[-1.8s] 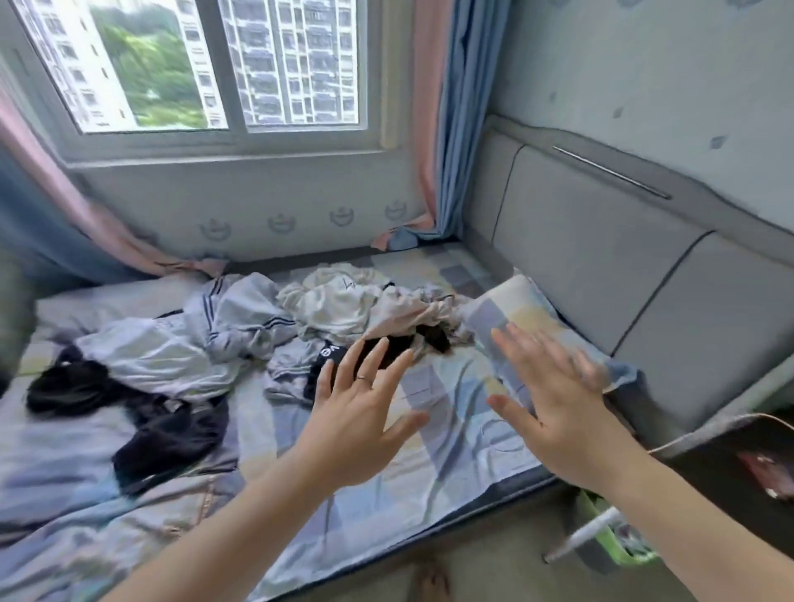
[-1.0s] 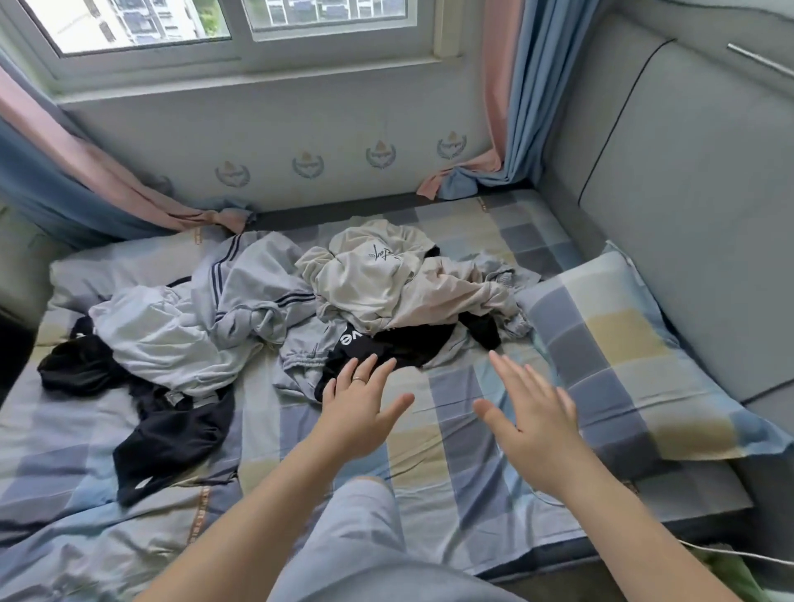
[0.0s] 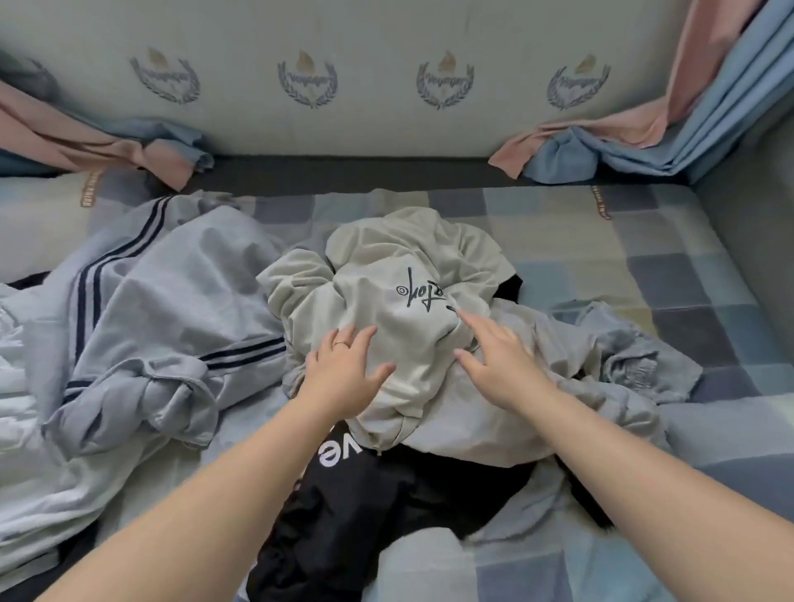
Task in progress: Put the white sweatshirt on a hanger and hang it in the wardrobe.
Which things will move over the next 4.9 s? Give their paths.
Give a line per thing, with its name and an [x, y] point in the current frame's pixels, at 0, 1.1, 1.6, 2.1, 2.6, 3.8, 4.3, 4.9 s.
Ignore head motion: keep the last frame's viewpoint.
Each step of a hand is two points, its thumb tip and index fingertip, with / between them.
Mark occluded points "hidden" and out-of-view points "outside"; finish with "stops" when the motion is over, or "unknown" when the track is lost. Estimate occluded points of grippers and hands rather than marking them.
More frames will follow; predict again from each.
white sweatshirt with black lettering: [395, 304] [397, 308] [401, 318] [393, 437] [394, 491] [392, 598] outside outside
left hand: [392, 360]/[372, 322] [387, 286]/[375, 270] [385, 314]/[381, 303] [370, 522]/[373, 505] outside outside outside unknown
right hand: [454, 346]/[459, 307] [408, 252]/[412, 238] [435, 310]/[432, 285] [436, 464]/[424, 431] outside outside outside unknown

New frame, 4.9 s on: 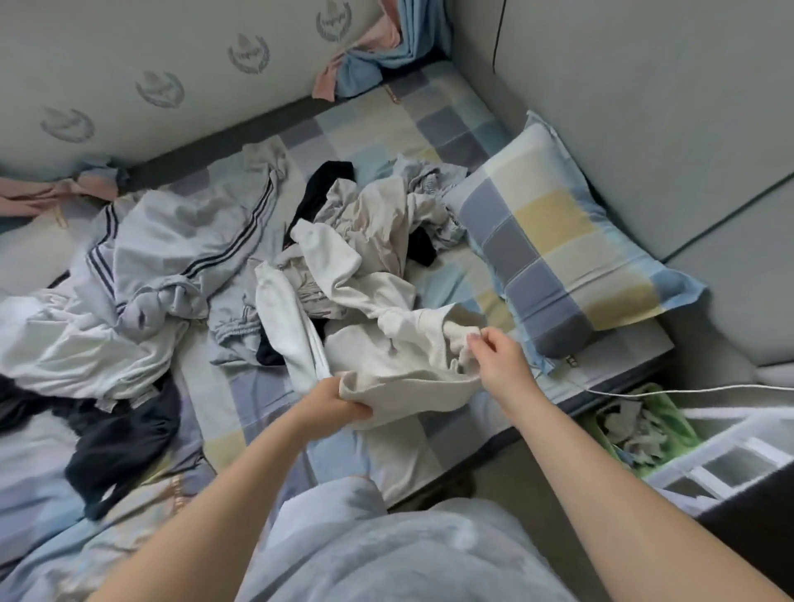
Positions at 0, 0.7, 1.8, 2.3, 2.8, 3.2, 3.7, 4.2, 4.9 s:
white sweatshirt with black lettering: [391, 348] [249, 463] outside [124, 527] outside [80, 567] [113, 539] [101, 578] outside
left hand: [370, 413]/[372, 397] [256, 380]/[250, 375] outside outside outside/[19, 473] outside outside [122, 504]/[89, 536] outside
right hand: [469, 333]/[467, 353] [202, 355]/[198, 366] [119, 424]/[145, 434] [217, 377]/[231, 387] outside [222, 416]/[236, 426] [195, 421]/[181, 427] [64, 404]/[23, 438] outside/[10, 514]

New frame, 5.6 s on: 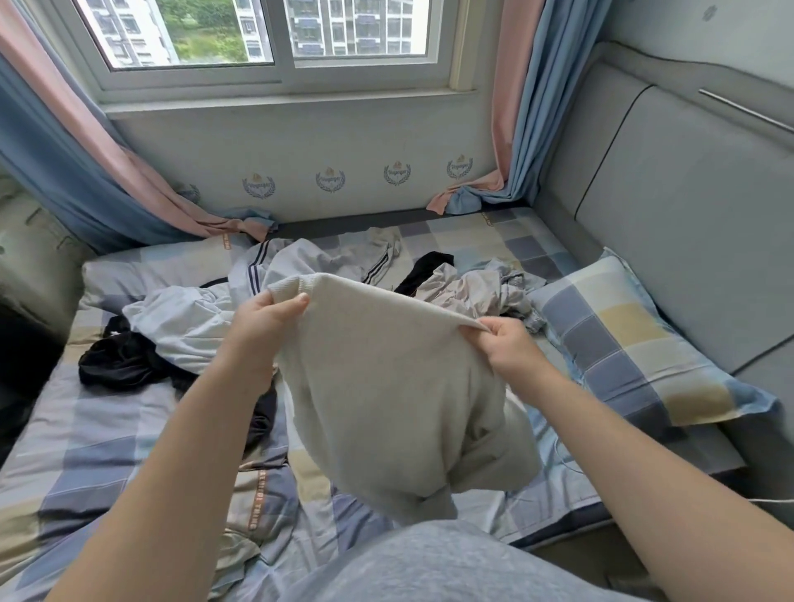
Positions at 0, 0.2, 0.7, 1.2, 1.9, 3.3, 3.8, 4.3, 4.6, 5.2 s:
white sweatshirt with black lettering: [403, 397] [440, 390] [453, 384] [355, 409] [399, 395] [391, 418] [413, 414] [455, 420] [444, 423] [463, 443]
left hand: [308, 298]/[310, 293] [373, 324]/[340, 292] [405, 345]/[395, 365] [363, 279]/[380, 298] [316, 280]/[336, 282] [384, 308]/[410, 326] [384, 362]/[379, 376] [377, 390]/[388, 375] [380, 352]/[387, 360] [371, 373]/[379, 381]
right hand: [457, 326]/[462, 349] [468, 279]/[453, 288] [486, 227]/[468, 236] [376, 418]/[381, 383] [474, 359]/[471, 370] [401, 440]/[401, 421] [478, 340]/[456, 337] [470, 334]/[460, 332] [492, 379]/[486, 380] [531, 393]/[524, 402]

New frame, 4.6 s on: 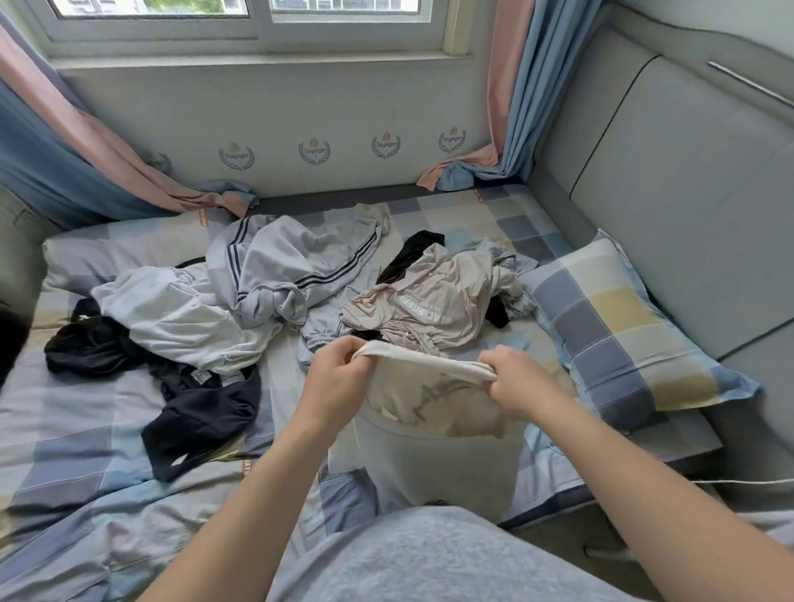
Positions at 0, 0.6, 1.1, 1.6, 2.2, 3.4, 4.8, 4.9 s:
white sweatshirt with black lettering: [437, 428] [456, 450] outside hidden hidden hidden hidden hidden
left hand: [369, 353]/[377, 363] [359, 372]/[367, 380] [568, 503]/[539, 514] outside unknown
right hand: [488, 378]/[480, 380] [530, 399]/[523, 408] outside unknown

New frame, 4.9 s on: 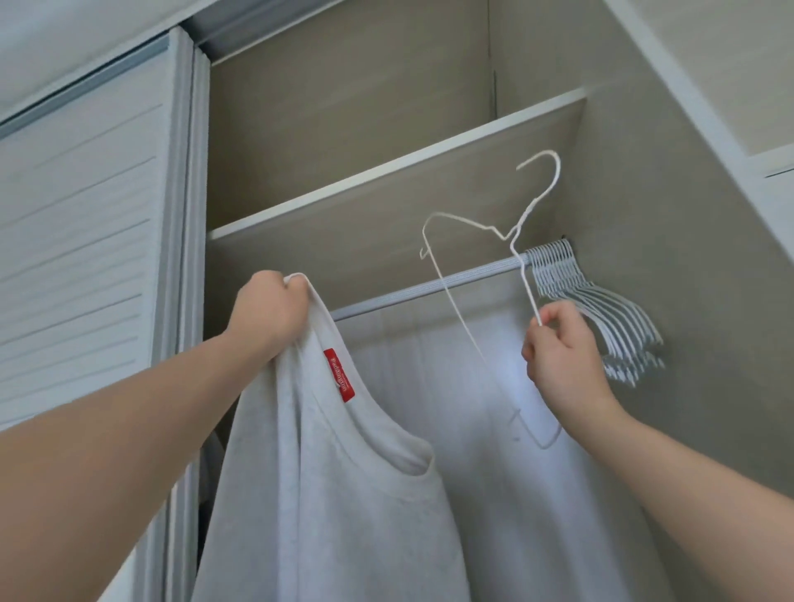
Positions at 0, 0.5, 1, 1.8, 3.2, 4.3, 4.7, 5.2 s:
white sweatshirt with black lettering: [329, 484] [33, 544] hidden hidden hidden hidden hidden hidden
left hand: [288, 273]/[291, 305] outside unknown
right hand: [534, 330]/[537, 331] [487, 191]/[473, 223] unknown

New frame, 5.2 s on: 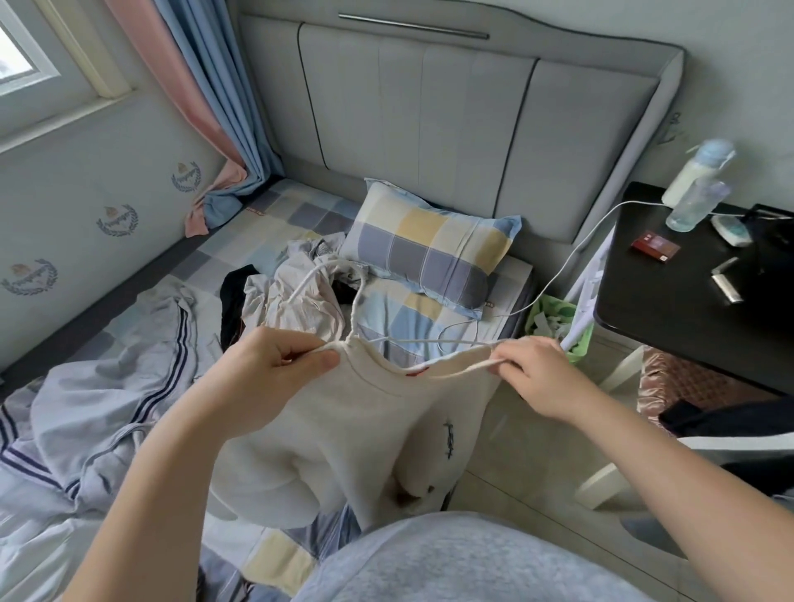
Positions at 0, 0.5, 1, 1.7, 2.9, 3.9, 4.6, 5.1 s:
white sweatshirt with black lettering: [360, 434] [400, 441] [459, 429] [443, 412] [432, 406] [450, 399] outside hidden
white wire hanger: [360, 354] [427, 340] [498, 340] [510, 307] [471, 322] [476, 311] outside hidden
left hand: [335, 351]/[299, 379] [406, 357]/[382, 384] [348, 331]/[361, 322] [293, 345]/[288, 345] [334, 321]/[343, 320] [341, 310]/[353, 298] [764, 435]/[785, 450] outside
right hand: [494, 361]/[491, 378] [434, 340]/[425, 354] [466, 300]/[461, 317] [488, 267]/[481, 285] [500, 347]/[492, 332] [594, 358]/[589, 354] outside unknown

